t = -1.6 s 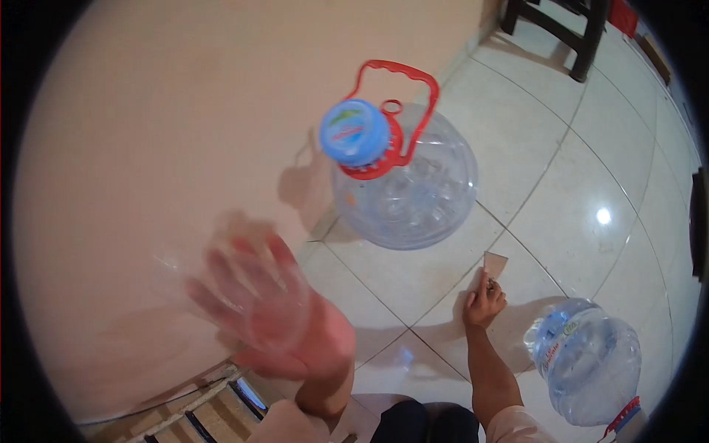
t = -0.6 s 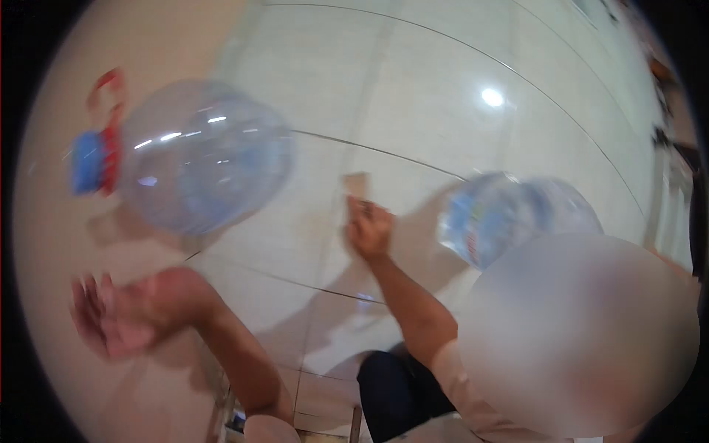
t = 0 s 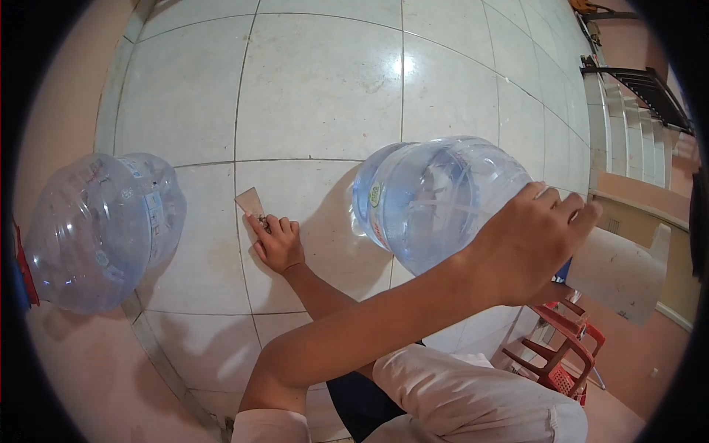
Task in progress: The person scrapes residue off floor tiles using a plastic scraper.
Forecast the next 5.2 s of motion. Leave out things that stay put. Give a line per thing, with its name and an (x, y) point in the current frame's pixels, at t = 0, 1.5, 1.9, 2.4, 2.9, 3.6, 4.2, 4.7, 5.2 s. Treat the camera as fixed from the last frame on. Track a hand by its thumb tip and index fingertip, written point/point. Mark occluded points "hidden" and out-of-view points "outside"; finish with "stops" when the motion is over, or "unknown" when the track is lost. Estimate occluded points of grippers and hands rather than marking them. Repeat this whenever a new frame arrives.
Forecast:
plastic scraper: (251, 205) (472, 264) (461, 233) (457, 245) (458, 242) hidden hidden hidden hidden
water jug with white and red pump: (454, 208) (515, 259) (446, 203) (437, 212) (439, 210) (425, 191) (429, 232) (387, 262) (309, 312)
left hand: (567, 289)/(595, 208) (606, 306)/(625, 242) (608, 289)/(607, 237) (596, 302)/(605, 257) (599, 309)/(604, 264) (584, 282)/(597, 226) (558, 365)/(569, 334) (487, 430)/(478, 435) outside
right hand: (257, 238)/(249, 213) (461, 283)/(454, 281) (472, 206)/(462, 209) (471, 216)/(459, 217) (468, 220)/(456, 217) (448, 179)/(437, 174) (426, 228)/(412, 227) (390, 257)/(376, 259) (350, 283)/(335, 286)

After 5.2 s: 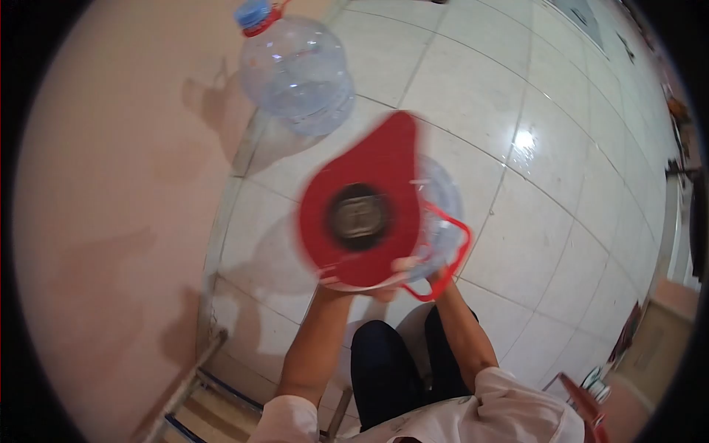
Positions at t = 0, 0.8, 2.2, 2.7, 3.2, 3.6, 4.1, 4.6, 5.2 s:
plastic scraper: hidden (357, 183) (469, 214) (475, 195) (482, 141) (485, 147) (485, 100) (499, 91) (496, 96)
water jug with white and red pump: (404, 218) (286, 209) (272, 215) (276, 220) stops
left hand: (402, 283)/(398, 190) (223, 207)/(192, 179) (206, 268)/(170, 236) (418, 213)/(417, 214) (421, 162)/(414, 151) stops
right hand: (439, 230)/(424, 230) (355, 185)/(352, 203) (460, 228)/(469, 208) (475, 205)/(482, 191) (485, 148)/(485, 144) (486, 149)/(486, 143) (492, 103)/(492, 107) (502, 91)/(505, 100) (499, 98)/(502, 102)

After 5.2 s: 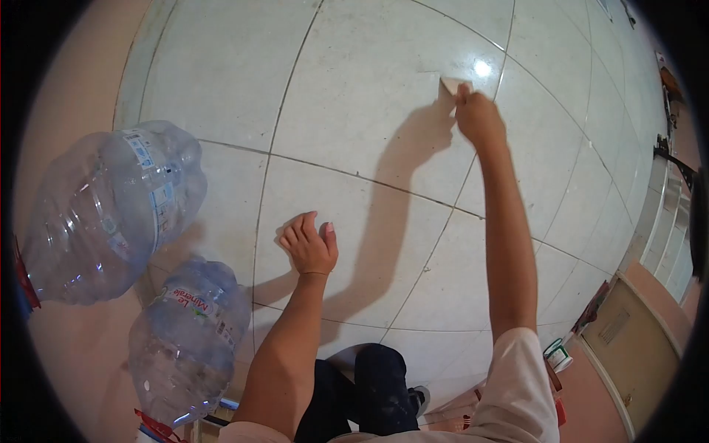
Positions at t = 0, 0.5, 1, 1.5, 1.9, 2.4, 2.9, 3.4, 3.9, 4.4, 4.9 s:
plastic scraper: (455, 87) (455, 78) (434, 87) (251, 38) (297, 20) (292, 35) (236, 18) (189, 65) (195, 112) (244, 109) (231, 106)
right hand: (461, 96)/(464, 97) (460, 82)/(467, 89) (432, 98)/(435, 82) (272, 36)/(273, 37) (297, 16)/(320, 23) (301, 37)/(309, 39) (251, 17)/(257, 13) (201, 61)/(207, 63) (200, 119)/(209, 118) (251, 113)/(250, 112) (240, 115)/(236, 108)

